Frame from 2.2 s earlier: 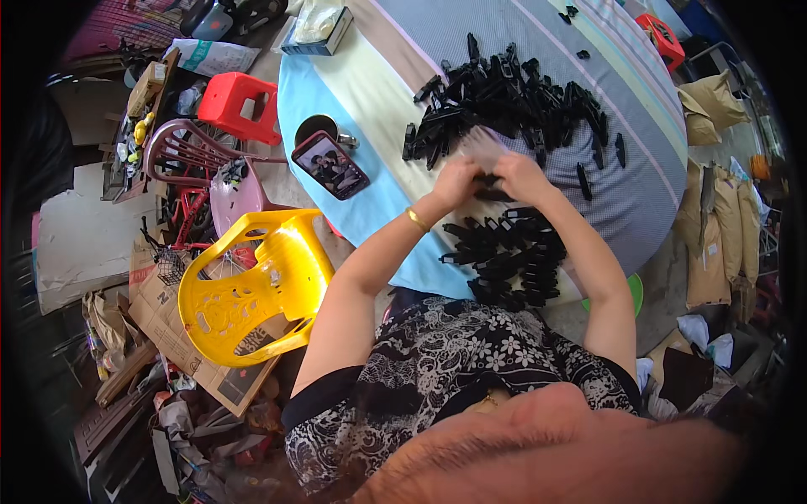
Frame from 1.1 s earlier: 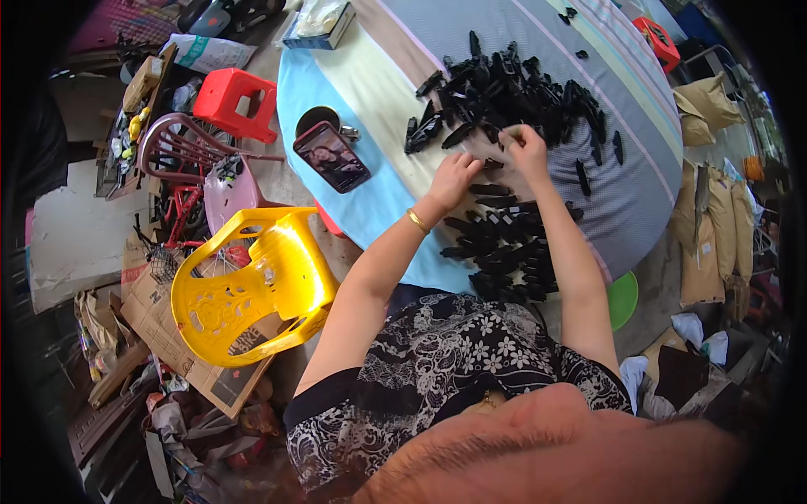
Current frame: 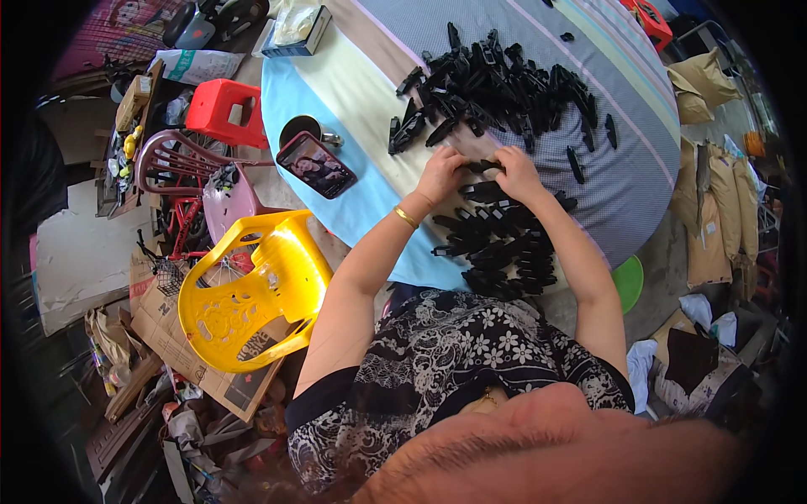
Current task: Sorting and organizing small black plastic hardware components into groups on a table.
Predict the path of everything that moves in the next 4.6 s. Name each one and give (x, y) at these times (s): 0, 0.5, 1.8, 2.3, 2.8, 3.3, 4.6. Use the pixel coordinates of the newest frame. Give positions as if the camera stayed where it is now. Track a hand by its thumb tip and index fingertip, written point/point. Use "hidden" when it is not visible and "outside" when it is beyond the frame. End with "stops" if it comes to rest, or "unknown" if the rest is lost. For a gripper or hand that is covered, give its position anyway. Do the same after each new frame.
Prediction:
long black plastic clip: (479, 165) (478, 168) (471, 165) (475, 183) hidden hidden hidden
long black plastic clip: (441, 132) (441, 132) (441, 132) (439, 128) (482, 156) (488, 162) hidden
left hand: (460, 170)/(466, 163) (458, 171)/(465, 162) (460, 169)/(466, 161) (443, 143)/(440, 120) (472, 162)/(478, 153) (465, 164)/(471, 161) (518, 157)/(528, 138)
right hand: (500, 171)/(494, 162) (531, 171)/(521, 162) (487, 166)/(481, 160) (478, 140)/(471, 127) (495, 165)/(496, 159) (514, 166)/(508, 160) (534, 103)/(553, 89)

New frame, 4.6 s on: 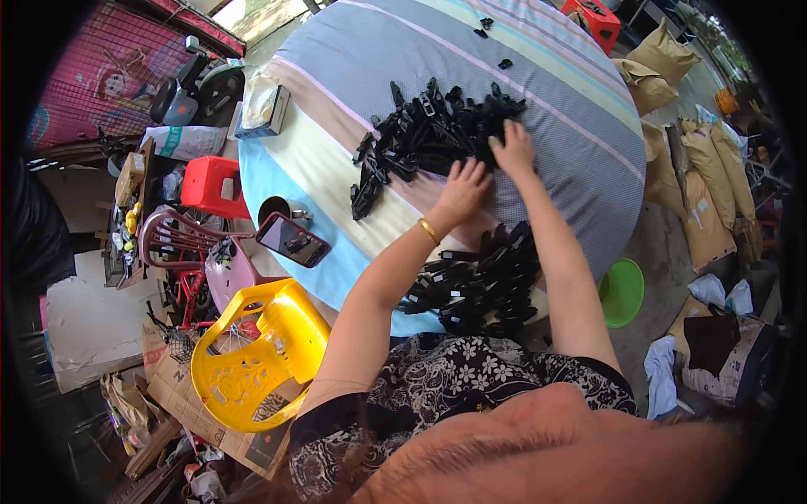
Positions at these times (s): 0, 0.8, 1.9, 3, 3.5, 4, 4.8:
left hand: (480, 197)/(487, 176) (451, 211)/(458, 186) (479, 197)/(489, 176) (482, 212)/(484, 205) (486, 210)/(491, 201) (488, 211)/(494, 204) (494, 207)/(496, 198)
right hand: (489, 139)/(505, 121) (491, 51)/(510, 36) (546, 181)/(545, 173) (544, 215)/(548, 198) (515, 216)/(515, 205) (511, 214)/(513, 212) (559, 201)/(559, 186)

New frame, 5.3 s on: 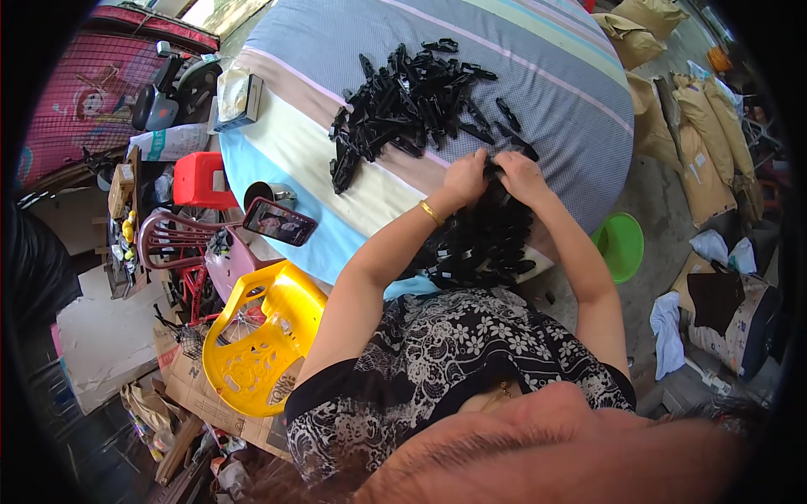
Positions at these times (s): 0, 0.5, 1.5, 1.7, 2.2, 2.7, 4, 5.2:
long black plastic clip: (490, 166) (480, 157) (483, 180) (482, 179) hidden hidden hidden hidden
long black plastic clip: (477, 132) (477, 132) (477, 132) (482, 135) (482, 156) (474, 158) hidden hidden
left hand: (482, 177)/(482, 157) (470, 161)/(471, 145) (469, 185)/(471, 176) (468, 151)/(471, 139) (471, 163)/(475, 154) (465, 165)/(472, 149) (390, 247)/(375, 217) (399, 258)/(391, 228)
right hand: (502, 171)/(498, 165) (497, 168)/(498, 156) (526, 157)/(531, 141) (527, 160)/(532, 148) (502, 158)/(499, 147) (487, 163)/(481, 156) (554, 205)/(559, 191) (566, 211)/(572, 200)

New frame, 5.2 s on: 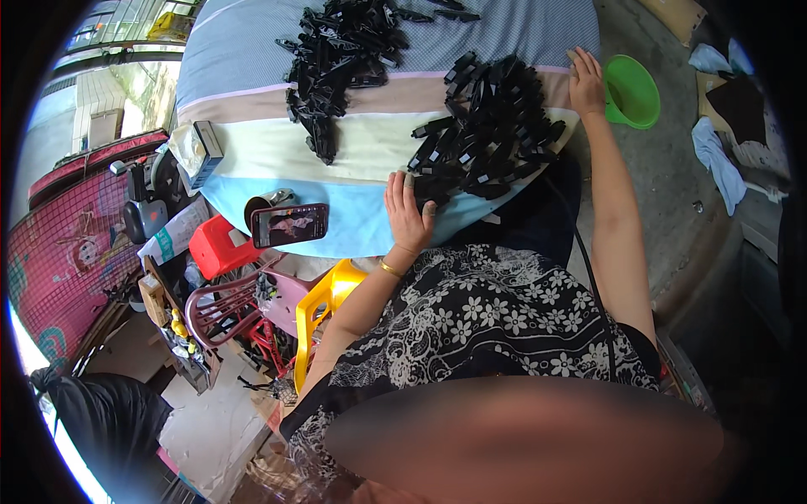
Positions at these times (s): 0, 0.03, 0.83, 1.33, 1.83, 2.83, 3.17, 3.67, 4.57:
pile of assembled black plastic clips: (487, 129) (487, 129) (483, 131) (482, 133) (454, 147) (471, 133) (493, 149) (505, 176) hidden
left hand: (433, 201)/(407, 176) (433, 201)/(407, 176) (431, 200)/(401, 173) (459, 163)/(425, 145) (461, 172)/(442, 158) (435, 96)/(422, 82) (474, 136)/(464, 119) (483, 174)/(484, 164) (390, 92)/(380, 79)
right hand: (572, 70)/(570, 55) (572, 70)/(570, 55) (564, 64)/(566, 53) (478, 78)/(476, 63) (465, 136)/(461, 124) (446, 84)/(439, 62) (486, 125)/(474, 111) (500, 148)/(496, 152) (498, 58)/(494, 51)

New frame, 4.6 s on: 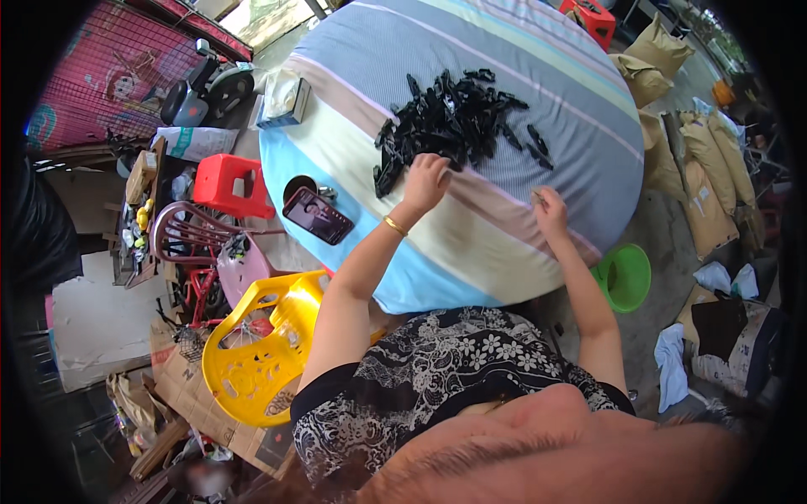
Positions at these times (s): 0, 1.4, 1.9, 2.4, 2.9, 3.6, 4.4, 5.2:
long black plastic clip: hidden hidden (492, 206) (488, 250) (503, 251) (510, 251) (509, 260) (509, 260)
long black plastic clip: hidden hidden hidden (468, 193) (468, 193) (468, 193) (465, 189) (508, 242)
small black plastic cap: hidden hidden (529, 206) (529, 228) (528, 250) (525, 251) hidden hidden
left hand: (446, 175)/(446, 161) (468, 221)/(475, 204) (485, 223)/(484, 212) (475, 259)/(480, 243) (485, 255)/(496, 244) (488, 253)/(494, 245) (475, 205)/(470, 182) (487, 250)/(500, 228)
right hand: (532, 198)/(533, 191) (540, 195)/(548, 173) (525, 220)/(529, 199) (533, 220)/(534, 204) (539, 249)/(535, 238) (529, 257)/(525, 249) (509, 220)/(505, 206) (529, 247)/(525, 238)

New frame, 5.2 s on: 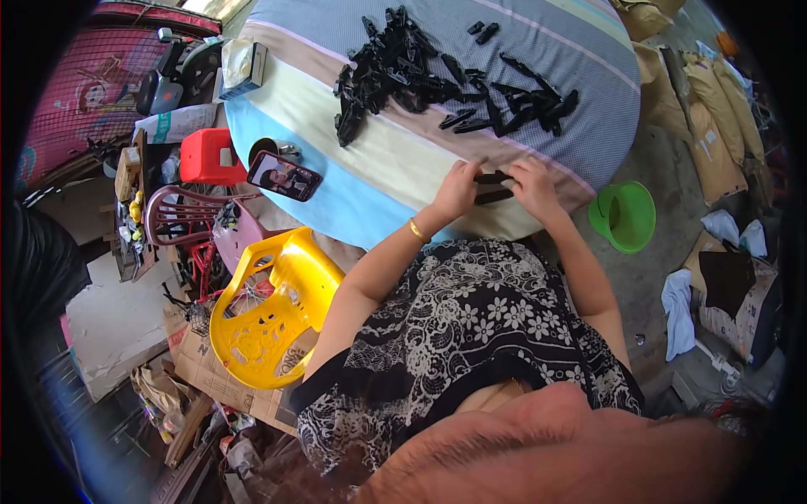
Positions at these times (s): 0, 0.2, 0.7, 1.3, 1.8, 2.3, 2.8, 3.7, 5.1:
long black plastic clip: (458, 118) (458, 118) (458, 118) (456, 119) (468, 152) (490, 167) (489, 169) (492, 182) hidden
long black plastic clip: (473, 126) (473, 126) (473, 126) (473, 126) (473, 126) (473, 126) (473, 126) (474, 144) (511, 183)
left hand: (471, 187)/(482, 163) (471, 184)/(479, 169) (470, 184)/(478, 178) (471, 135)/(475, 124) (470, 174)/(475, 160) (477, 175)/(487, 159) (474, 172)/(481, 163) (460, 153)/(464, 141) (488, 184)/(495, 174)
right hand: (515, 182)/(509, 172) (519, 184)/(512, 177) (514, 182)/(507, 176) (552, 133)/(555, 124) (522, 168)/(519, 160) (518, 172)/(513, 162) (507, 174)/(501, 166) (516, 108)/(517, 105) (513, 187)/(510, 175)

